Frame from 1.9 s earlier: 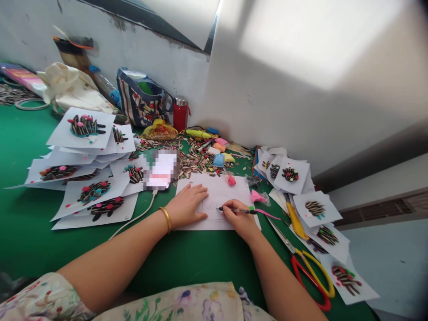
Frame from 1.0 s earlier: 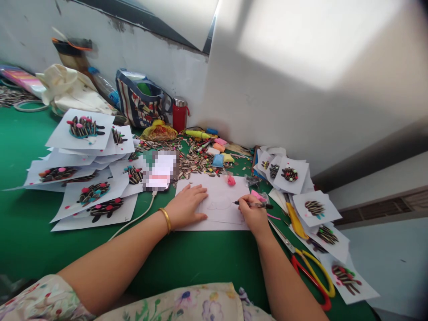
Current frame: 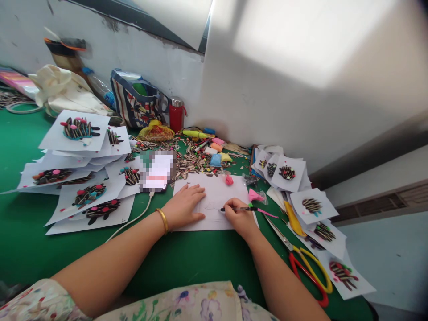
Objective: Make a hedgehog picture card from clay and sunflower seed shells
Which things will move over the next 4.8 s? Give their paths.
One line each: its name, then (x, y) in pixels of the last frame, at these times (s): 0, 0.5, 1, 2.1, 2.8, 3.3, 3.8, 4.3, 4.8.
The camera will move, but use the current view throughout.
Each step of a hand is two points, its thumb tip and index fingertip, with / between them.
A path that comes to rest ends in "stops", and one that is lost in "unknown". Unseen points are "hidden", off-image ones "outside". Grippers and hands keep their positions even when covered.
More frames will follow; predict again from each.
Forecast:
black pen: (238, 210) (239, 208) (239, 209) (243, 206) (244, 206) (245, 205) (245, 205) (234, 210) (225, 211)
right hand: (227, 207)/(225, 210) (228, 207)/(225, 210) (229, 207)/(226, 209) (234, 204)/(230, 207) (234, 205)/(231, 208) (235, 204)/(232, 208) (236, 204)/(233, 206) (222, 206)/(220, 206) (214, 208)/(211, 209)

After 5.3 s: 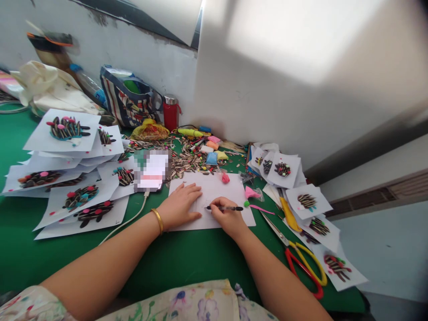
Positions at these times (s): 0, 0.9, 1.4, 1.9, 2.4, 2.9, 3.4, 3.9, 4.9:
black pen: (224, 208) (235, 202) (226, 204) (226, 203) (227, 203) (230, 202) stops
right hand: (212, 206)/(210, 208) (224, 197)/(220, 194) (217, 200)/(212, 199) (218, 199)/(213, 198) (219, 200)/(214, 200) (221, 198)/(216, 197) stops

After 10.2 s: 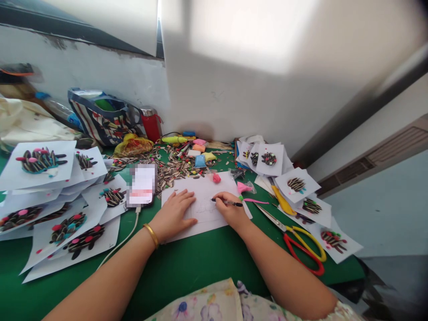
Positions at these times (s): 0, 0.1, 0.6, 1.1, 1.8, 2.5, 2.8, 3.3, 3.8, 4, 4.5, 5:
black pen: (227, 202) (226, 202) (226, 205) (224, 208) (229, 203) (228, 208) (226, 208) (227, 207) (227, 206) (229, 206) (226, 212) (227, 211)
right hand: (218, 199)/(213, 199) (218, 200)/(213, 199) (217, 203)/(212, 204) (215, 206)/(210, 207) (221, 201)/(215, 202) (218, 205)/(213, 205) (217, 206)/(212, 206) (218, 204)/(213, 204) (218, 203)/(213, 202) (220, 203)/(215, 202) (215, 209)/(210, 209) (217, 208)/(212, 209)

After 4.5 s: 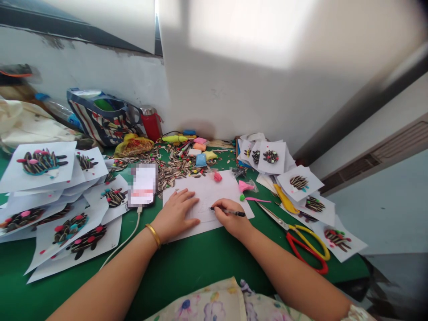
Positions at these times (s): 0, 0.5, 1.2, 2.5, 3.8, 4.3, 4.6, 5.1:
right hand: (217, 209)/(212, 208) (218, 208)/(213, 208) (220, 209)/(215, 209) (223, 205)/(218, 206) stops

